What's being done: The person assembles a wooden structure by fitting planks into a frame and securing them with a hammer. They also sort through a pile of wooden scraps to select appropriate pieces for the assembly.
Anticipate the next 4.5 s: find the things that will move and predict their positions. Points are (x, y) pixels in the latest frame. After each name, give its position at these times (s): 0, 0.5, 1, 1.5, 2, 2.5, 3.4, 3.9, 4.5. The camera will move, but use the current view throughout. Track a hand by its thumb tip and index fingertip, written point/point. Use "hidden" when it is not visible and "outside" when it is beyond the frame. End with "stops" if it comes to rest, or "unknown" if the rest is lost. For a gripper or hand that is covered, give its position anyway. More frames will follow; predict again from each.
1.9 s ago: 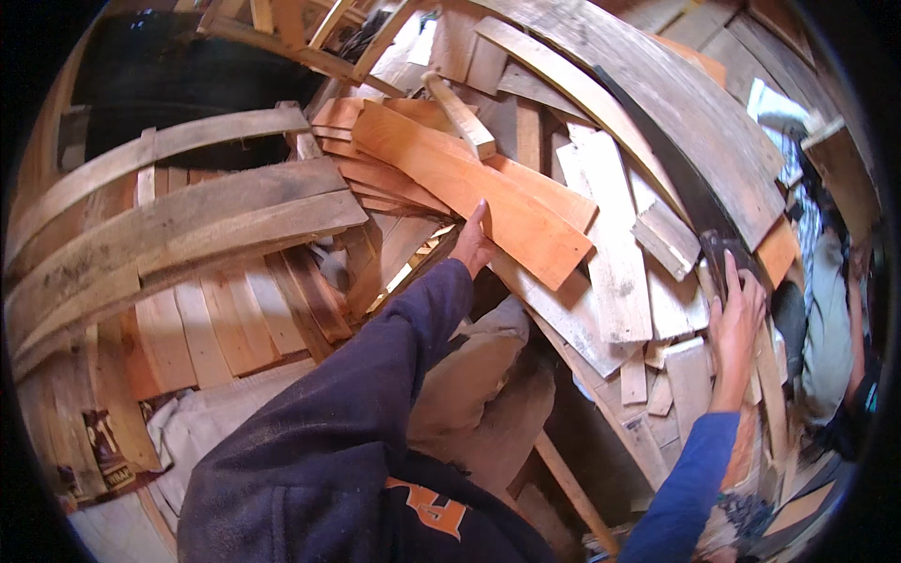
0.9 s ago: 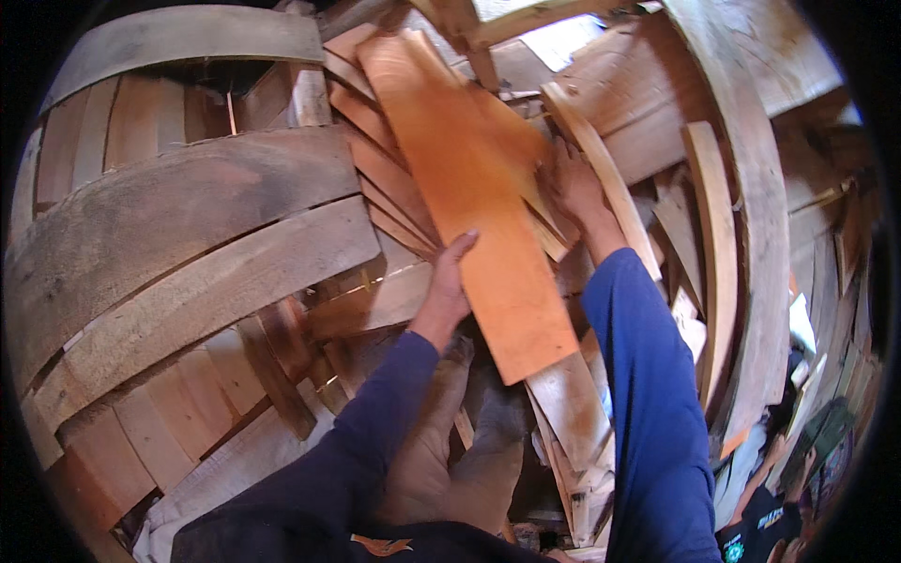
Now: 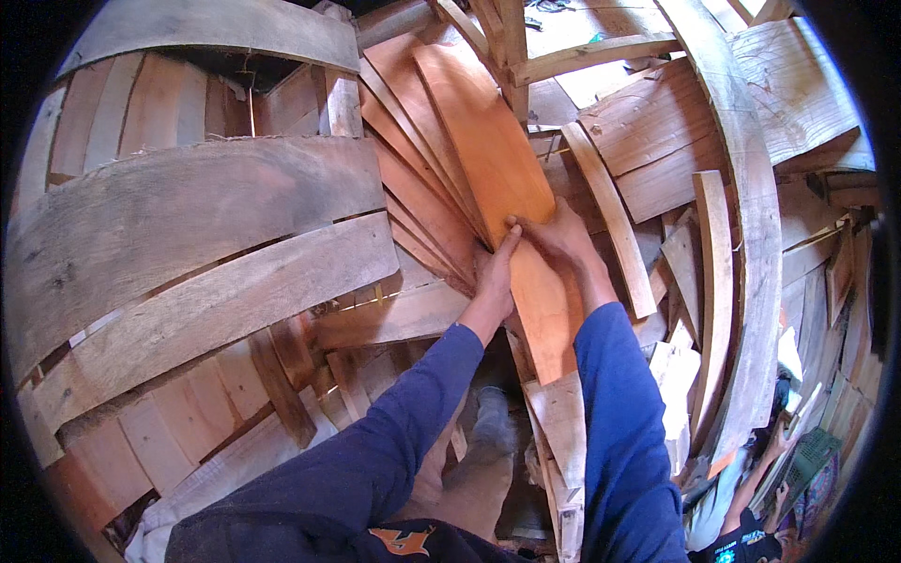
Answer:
bunch of smooth orange planks: (510, 204) (488, 214) (471, 235) (515, 314) (583, 369) (623, 524) outside outside outside
left hand: (517, 230)/(514, 227) (504, 260)/(483, 245) (286, 176)/(261, 146) (232, 143)/(198, 152) (233, 140)/(195, 149) (243, 142)/(259, 90) (245, 258)/(286, 205) (225, 306)/(285, 243) (309, 260)/(400, 209)
right hand: (513, 218)/(545, 203) (509, 235)/(520, 197) (489, 269)/(484, 249) (499, 314)/(494, 274) (568, 436)/(577, 377) (554, 536)/(568, 476) outside outside outside

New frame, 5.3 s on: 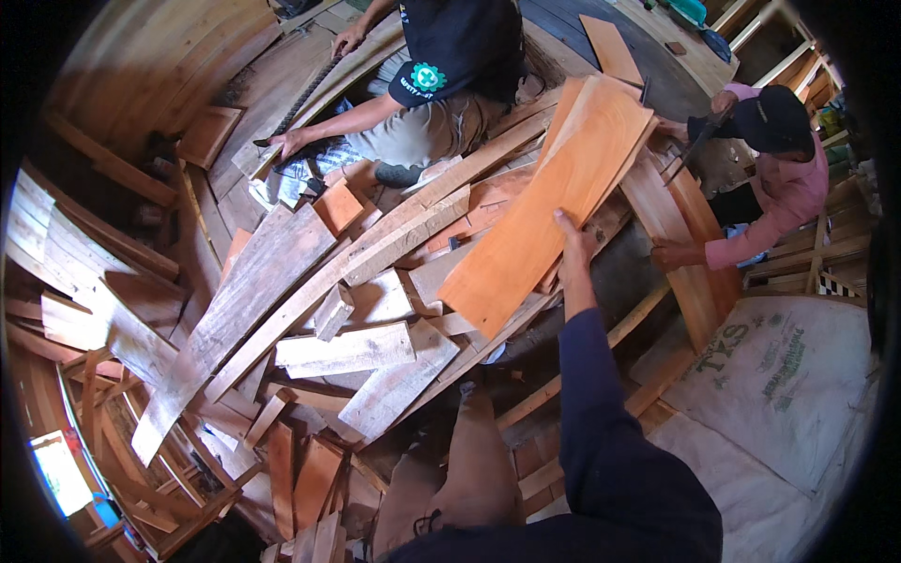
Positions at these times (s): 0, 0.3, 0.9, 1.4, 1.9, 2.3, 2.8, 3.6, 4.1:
bunch of smooth orange planks: (552, 204) (530, 178) (513, 194) (507, 188) stops
bunch of long reddish planks: (317, 481) (317, 481) (317, 481) (319, 485) (319, 489) (316, 486) (312, 487) (304, 499) (312, 497)
reddish plank with a knot: (282, 479) (282, 479) (282, 479) (282, 479) (282, 479) (282, 479) (282, 479) (282, 479) (288, 459)
left hand: outside/(279, 560) outside outside outside outside outside outside outside (286, 461)/(277, 459)
right hand: (557, 213)/(568, 206) (542, 173)/(547, 175) (501, 202)/(518, 178) (322, 445)/(331, 418) (333, 449)/(332, 435) (330, 445)/(329, 429) (331, 423)/(323, 403) (333, 436)/(325, 412) (349, 463)/(345, 430)

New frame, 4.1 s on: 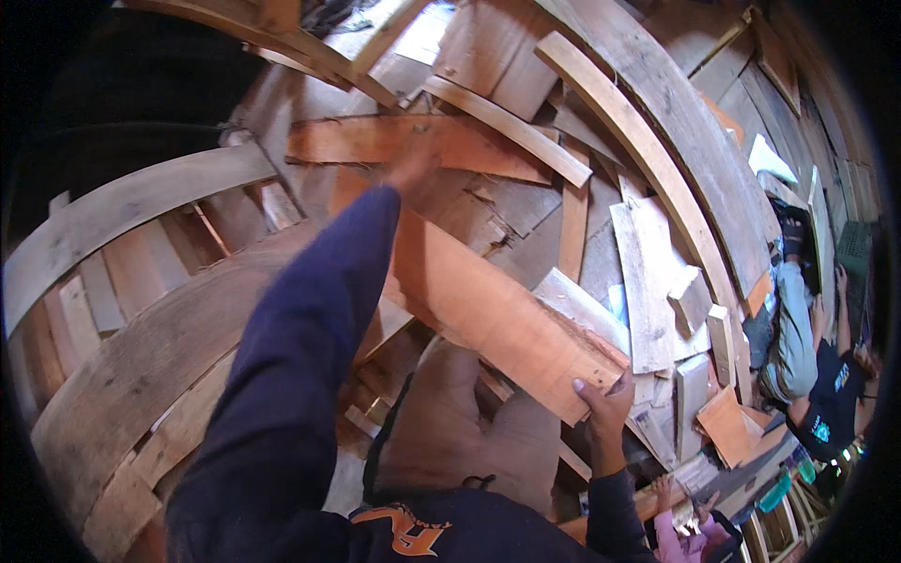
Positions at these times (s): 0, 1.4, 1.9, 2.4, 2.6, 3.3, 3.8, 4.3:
bunch of long reddish planks: (486, 310) (521, 266) (619, 293) (603, 306) (566, 293) (558, 318) (696, 425) (716, 430)
reddish plank with a knot: (420, 142) (537, 203) (626, 295) (604, 323) (574, 313) (566, 337) (711, 420) (740, 417)
left hand: (437, 157)/(432, 138) (442, 201)/(485, 95) (548, 305)/(593, 223) (541, 338)/(599, 269) (492, 249)/(464, 212) (431, 242)/(452, 241) (635, 388)/(642, 385) (697, 417)/(688, 403)
right hand: (577, 380)/(603, 350) (639, 302)/(657, 278) (718, 345)/(716, 327) (660, 372)/(687, 357) (645, 378)/(672, 366) (653, 429)/(682, 408) (729, 474)/(738, 455) (740, 458)/(747, 447)

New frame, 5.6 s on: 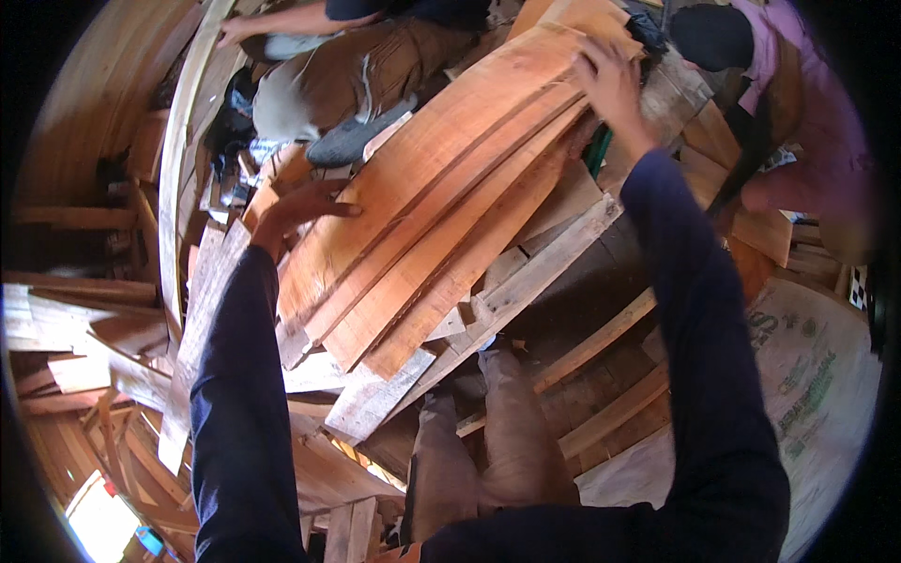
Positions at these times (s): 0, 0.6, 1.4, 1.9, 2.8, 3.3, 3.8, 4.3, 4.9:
bunch of long reddish planks: (443, 218) (470, 197) (491, 187) (484, 166) (504, 134) (525, 147) (531, 171) stops
reddish plank with a knot: (408, 162) (433, 169) (468, 183) (458, 163) (473, 133) (499, 140) (504, 153) stops
left hand: (355, 212)/(349, 185) (393, 250)/(371, 196) (452, 223)/(404, 178) (459, 173)/(435, 143) (487, 121)/(451, 91) (437, 207)/(407, 153) unknown
right hand: (575, 59)/(582, 33) (515, 212)/(528, 201) (497, 210)/(523, 189) (508, 159)/(536, 150) (536, 102)/(561, 109) (500, 313)/(521, 296) (496, 457)/(506, 446) (515, 480)/(521, 470) (468, 488)/(476, 480)

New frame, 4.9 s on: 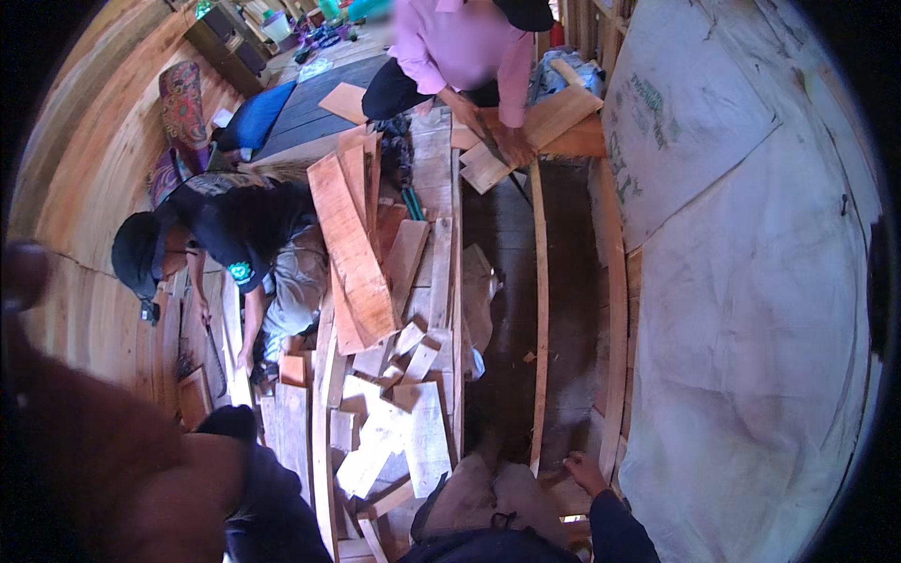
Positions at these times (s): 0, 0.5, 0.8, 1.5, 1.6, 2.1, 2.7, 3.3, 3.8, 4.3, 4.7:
thick pale wooden beam: (404, 265) (404, 265) (404, 265) (404, 265) (404, 265) (404, 265) (404, 265) (404, 265) (404, 265) (401, 270) (399, 288)
left hand: (251, 531)/(133, 457) (457, 448)/(455, 426) (444, 471)/(439, 458) (450, 484)/(446, 477) (448, 483)/(443, 476) (428, 485)/(420, 481) (399, 373)/(375, 360) (368, 375)/(379, 376) (389, 378)/(395, 377) (388, 304)/(391, 301) (381, 281)/(377, 280)
right hand: (563, 463)/(570, 456) (565, 486)/(566, 484) (554, 495)/(555, 493) (567, 497)/(566, 498) (566, 496)/(565, 494) (581, 483)/(581, 478) (540, 463)/(546, 460) (539, 472)/(542, 471) (408, 355)/(419, 337) (391, 343)/(394, 333) (394, 344)/(405, 331)

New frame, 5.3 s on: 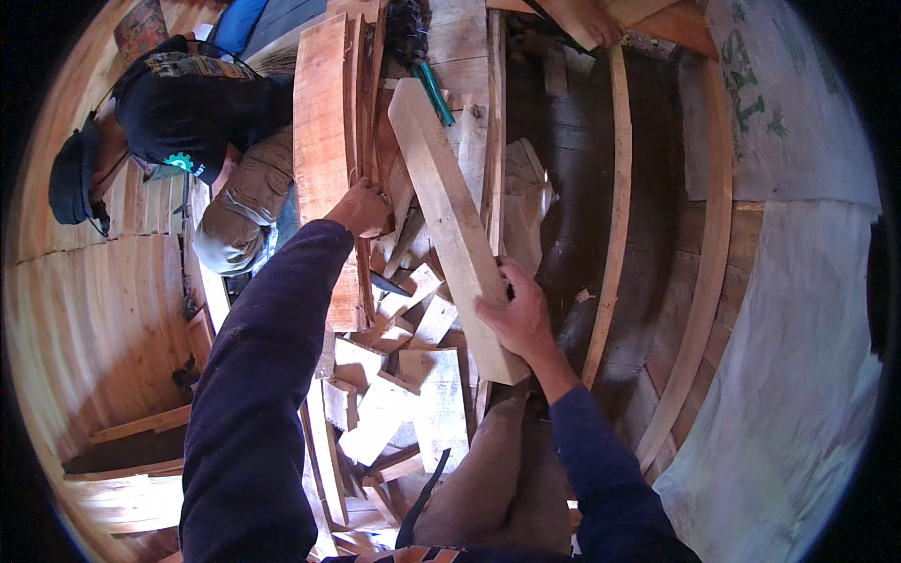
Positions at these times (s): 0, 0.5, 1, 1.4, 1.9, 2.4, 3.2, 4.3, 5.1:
bunch of long reddish planks: (341, 169) (357, 183) (357, 183) (357, 183) hidden hidden hidden hidden hidden
thick pale wooden beam: (453, 232) (595, 393) (633, 498) (599, 539) (576, 525) (571, 497) (576, 500) (574, 496) (578, 509)
left hand: (380, 218)/(381, 214) (516, 343)/(519, 321) (608, 473)/(604, 441) (576, 433)/(579, 413) (560, 395)/(565, 386) (559, 391)/(571, 383) (542, 390)/(562, 390) (555, 412)/(573, 405) (553, 416)/(566, 405)
right hand: (479, 302)/(494, 270) (560, 477)/(582, 445) (559, 503)/(598, 481) (536, 527)/(564, 520) (525, 497)/(539, 512) (526, 473)/(543, 489) (525, 482)/(542, 493) (528, 479)/(544, 488) (596, 486)/(601, 495)

